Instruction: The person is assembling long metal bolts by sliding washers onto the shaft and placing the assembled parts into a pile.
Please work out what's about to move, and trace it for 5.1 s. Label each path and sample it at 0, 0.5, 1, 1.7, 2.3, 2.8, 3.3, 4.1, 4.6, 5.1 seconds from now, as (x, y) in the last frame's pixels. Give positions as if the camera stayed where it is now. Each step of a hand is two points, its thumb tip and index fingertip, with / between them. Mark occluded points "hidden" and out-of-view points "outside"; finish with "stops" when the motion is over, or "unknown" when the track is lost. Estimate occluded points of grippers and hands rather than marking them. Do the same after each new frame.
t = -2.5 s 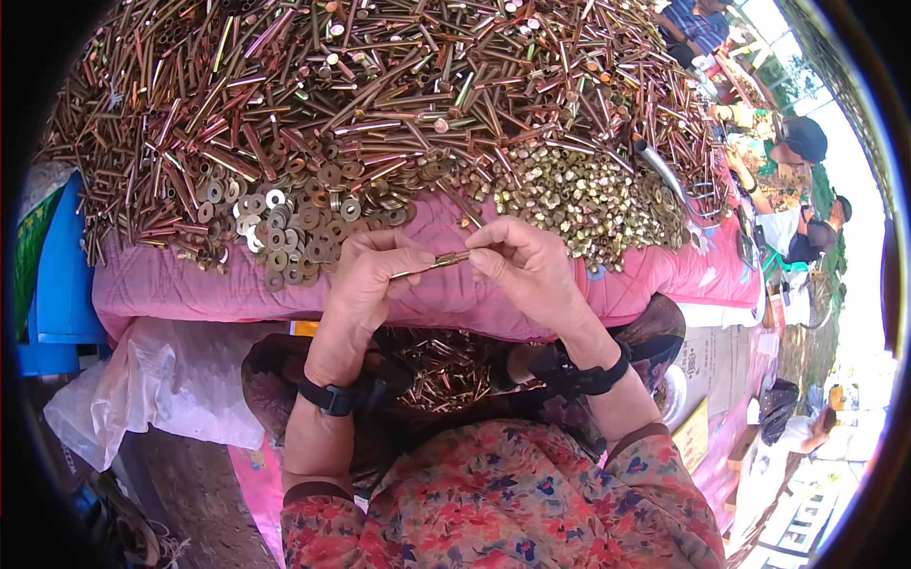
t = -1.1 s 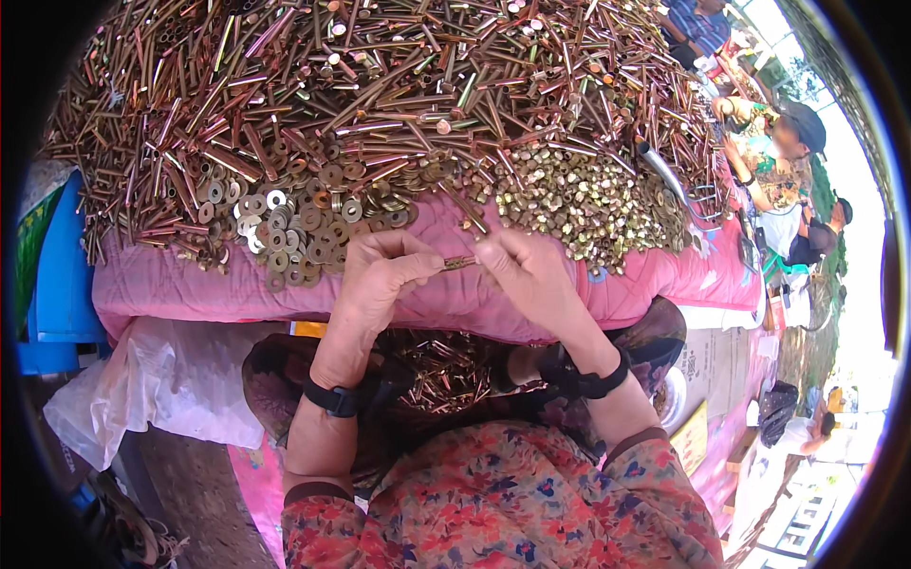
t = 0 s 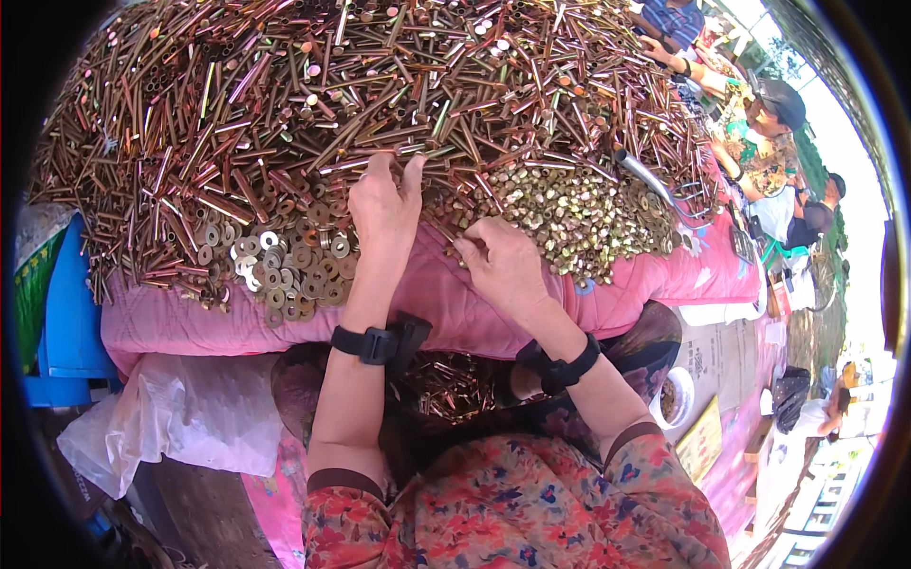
long metal bolt: hidden hidden hidden hidden (337, 200) (362, 209) (395, 248) (395, 240) (404, 250) (411, 242)
metal sleeve tube: hidden hidden hidden hidden hidden hidden hidden (473, 206) (449, 230) (420, 232)
left hand: (405, 169)/(397, 167) (415, 162)/(396, 154) (431, 147)/(400, 154) (389, 202)/(391, 206) (321, 209)/(339, 230) (352, 212)/(364, 226) (396, 243)/(400, 263) (385, 238)/(389, 250) (395, 251)/(397, 256) (414, 245)/(425, 243)
right hand: (461, 242)/(473, 240) (455, 252)/(466, 246) (455, 257)/(460, 255) (450, 264)/(457, 261) (390, 260)/(388, 239) (405, 251)/(403, 241) (413, 255)/(413, 237) (474, 207)/(479, 200) (475, 222)/(469, 218) (414, 270)/(416, 252)

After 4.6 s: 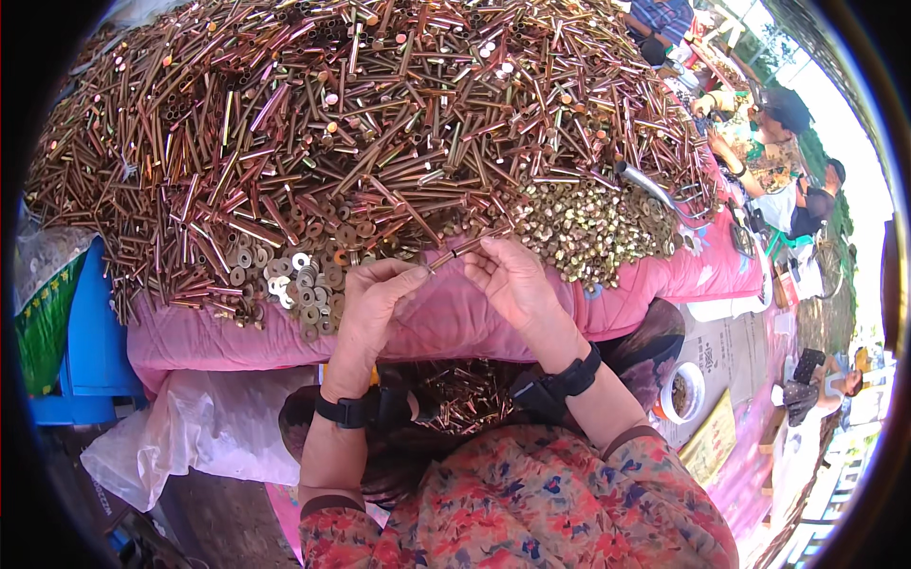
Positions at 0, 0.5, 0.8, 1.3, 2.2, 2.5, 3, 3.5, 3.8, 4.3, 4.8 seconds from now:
long metal bolt: (428, 269) (435, 261) (410, 254) (426, 275) (436, 287) (438, 288) (439, 289) (439, 289) (456, 318) hidden hidden
long metal bolt: (421, 223) (421, 223) (421, 223) (421, 223) (421, 223) (421, 223) (421, 223) (421, 223) (421, 223) (421, 206) (323, 234)
metal sleeve tube: (467, 248) (442, 251) (416, 244) (434, 271) (444, 285) (446, 286) (447, 287) (446, 287) (459, 319) hidden hidden
small hex nut: hidden hidden hidden (463, 252) (465, 278) (468, 281) (469, 281) (466, 282) (480, 323) hidden hidden
left hand: (421, 270)/(422, 274) (438, 264)/(446, 261) (404, 251)/(412, 250) (420, 267)/(423, 267) (429, 285)/(428, 282) (431, 285)/(430, 282) (433, 284)/(432, 281) (433, 283)/(432, 281) (449, 298)/(451, 297) (429, 211)/(417, 225) (316, 224)/(337, 219)
right hand: (490, 239)/(485, 236) (438, 286)/(438, 270) (465, 274)/(469, 263) (473, 255)/(464, 249) (464, 271)/(475, 281) (463, 275)/(472, 285) (463, 275)/(475, 278) (461, 284)/(468, 279) (471, 272)/(482, 289) (477, 273)/(487, 279) (399, 250)/(393, 236)

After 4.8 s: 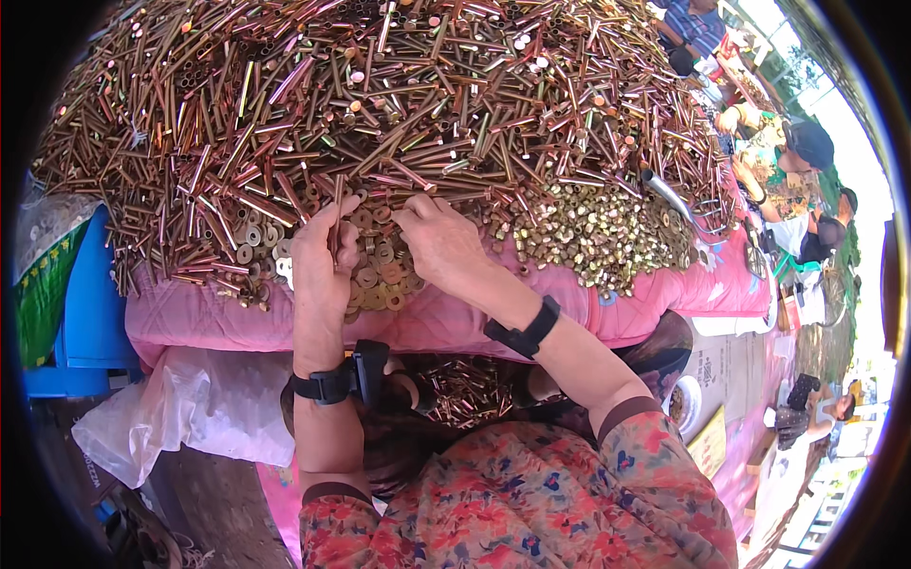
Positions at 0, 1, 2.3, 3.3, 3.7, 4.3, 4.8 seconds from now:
long metal bolt: (337, 216) (396, 239) (439, 264) (443, 255) (449, 258) stops
metal sleeve tube: hidden hidden hidden (501, 214) (500, 226) (494, 236) (458, 248)
flat metal washer: hidden (441, 252) (463, 245) (445, 254) (448, 258) (455, 259) hidden
left hand: (330, 205)/(352, 202) (394, 236)/(400, 230) (431, 256)/(434, 261) (435, 249)/(433, 250) (438, 254)/(435, 251) (446, 263)/(446, 257) (442, 247)/(447, 249)
right hand: (414, 239)/(409, 223) (450, 259)/(447, 243) (471, 247)/(480, 244) (510, 205)/(505, 201) (515, 218)/(506, 215) (509, 228)/(502, 226) (501, 276)/(505, 270)

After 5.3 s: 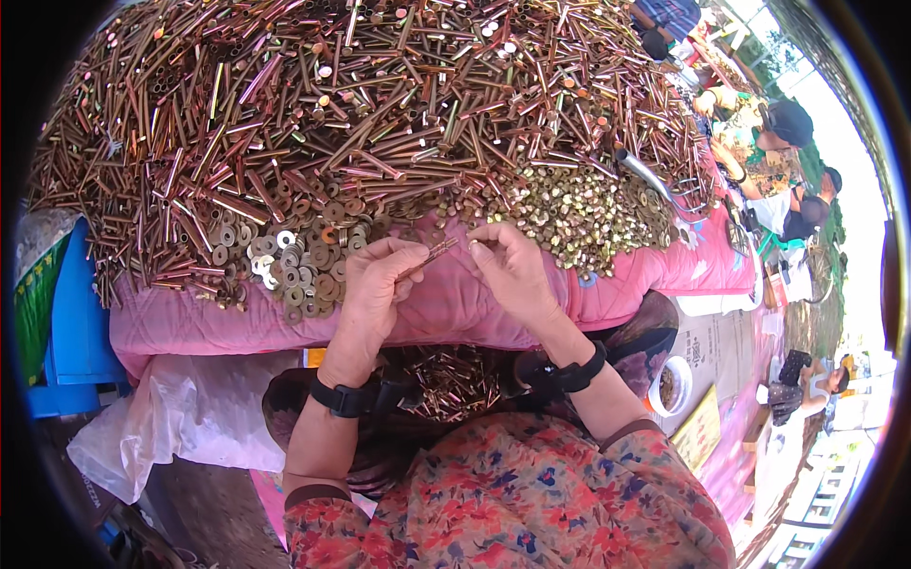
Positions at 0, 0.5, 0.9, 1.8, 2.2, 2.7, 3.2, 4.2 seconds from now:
long metal bolt: (426, 259) (421, 262) (422, 261) (424, 270) (448, 296) hidden hidden hidden
long metal bolt: hidden hidden hidden hidden hidden (411, 175) (382, 193) (394, 225)
metal sleeve tube: (434, 253) (432, 256) (426, 259) (430, 270) (451, 296) hidden hidden hidden
flat metal washer: hidden hidden hidden hidden hidden hidden (409, 251) (433, 215)
small hex nut: (471, 242) (458, 244) (454, 251) (445, 267) (470, 299) hidden hidden hidden
left hand: (419, 247)/(419, 247) (414, 249)/(414, 250) (404, 262)/(402, 260) (418, 262)/(414, 261) (435, 275)/(432, 275) (425, 196)/(423, 192) (358, 212)/(357, 203) (379, 232)/(376, 230)
right hand: (472, 250)/(475, 241) (463, 248)/(454, 234) (443, 251)/(450, 260) (443, 257)/(461, 270) (454, 260)/(471, 283) (460, 253)/(473, 257) (414, 261)/(416, 239) (441, 215)/(445, 214)

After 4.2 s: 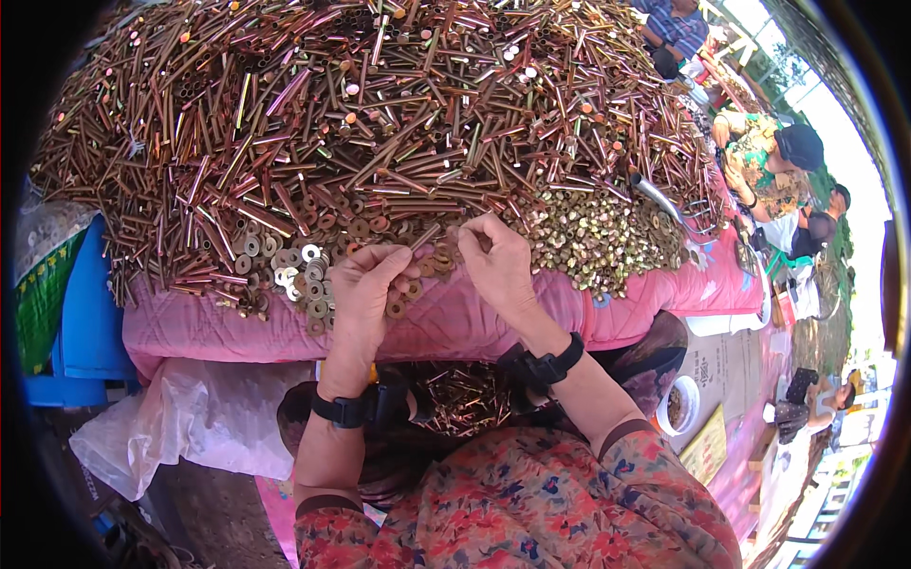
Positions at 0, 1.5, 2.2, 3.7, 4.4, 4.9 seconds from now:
long metal bolt: (419, 243) (453, 267) (440, 264) (455, 282) hidden hidden
metal sleeve tube: hidden (489, 257) (449, 259) (461, 281) hidden hidden
flat metal washer: (455, 235) (445, 268) hidden hidden hidden hidden
left hand: (404, 250)/(401, 248) (437, 268)/(437, 269) (430, 261)/(427, 261) (445, 276)/(438, 278) (421, 243)/(427, 237) (416, 254)/(415, 241)
right hand: (463, 236)/(467, 234) (520, 243)/(513, 242) (494, 267)/(491, 255) (475, 269)/(484, 273) (480, 282)/(505, 290) (490, 279)/(509, 286)

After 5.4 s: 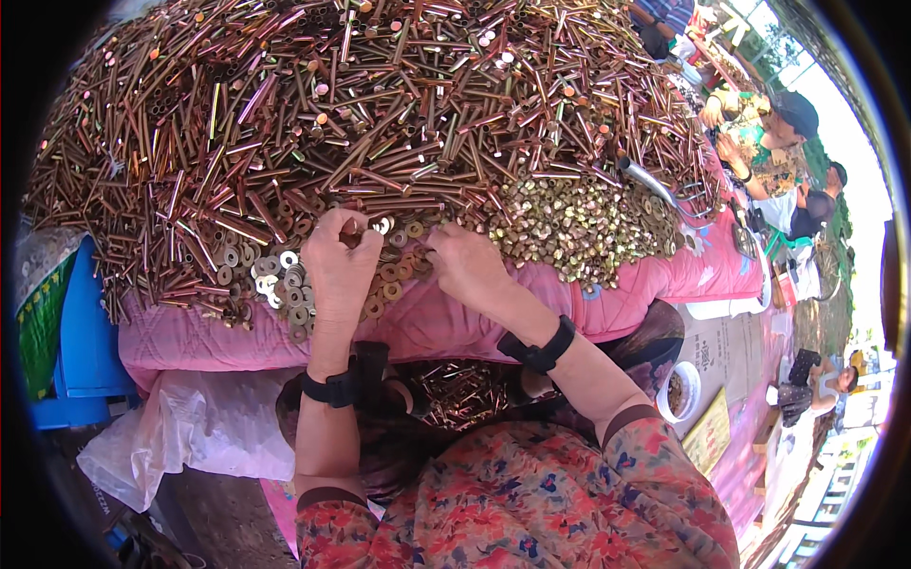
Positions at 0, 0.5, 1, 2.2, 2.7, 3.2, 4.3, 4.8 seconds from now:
long metal bolt: (352, 235) (380, 257) (428, 255) (427, 262) (411, 258) (415, 261) (417, 276) (416, 276)
metal sleeve tube: hidden hidden hidden (459, 255) (419, 254) (422, 257) (424, 273) (423, 273)
flat metal washer: hidden (441, 229) (426, 256) (417, 265) hidden hidden hidden hidden
small hex nut: hidden hidden hidden hidden (472, 233) (454, 235) (447, 264) (445, 263)
left hand: (363, 228)/(355, 212) (392, 255)/(395, 258) (419, 257)/(430, 272) (404, 268)/(409, 268) (402, 255)/(403, 255) (405, 262)/(403, 261) (407, 275)/(403, 277) (402, 273)/(398, 275)
right hand: (436, 258)/(431, 244) (448, 231)/(451, 231) (448, 257)/(447, 244) (484, 258)/(476, 245) (485, 239)/(484, 225) (460, 243)/(454, 233) (455, 268)/(453, 257) (451, 268)/(453, 260)

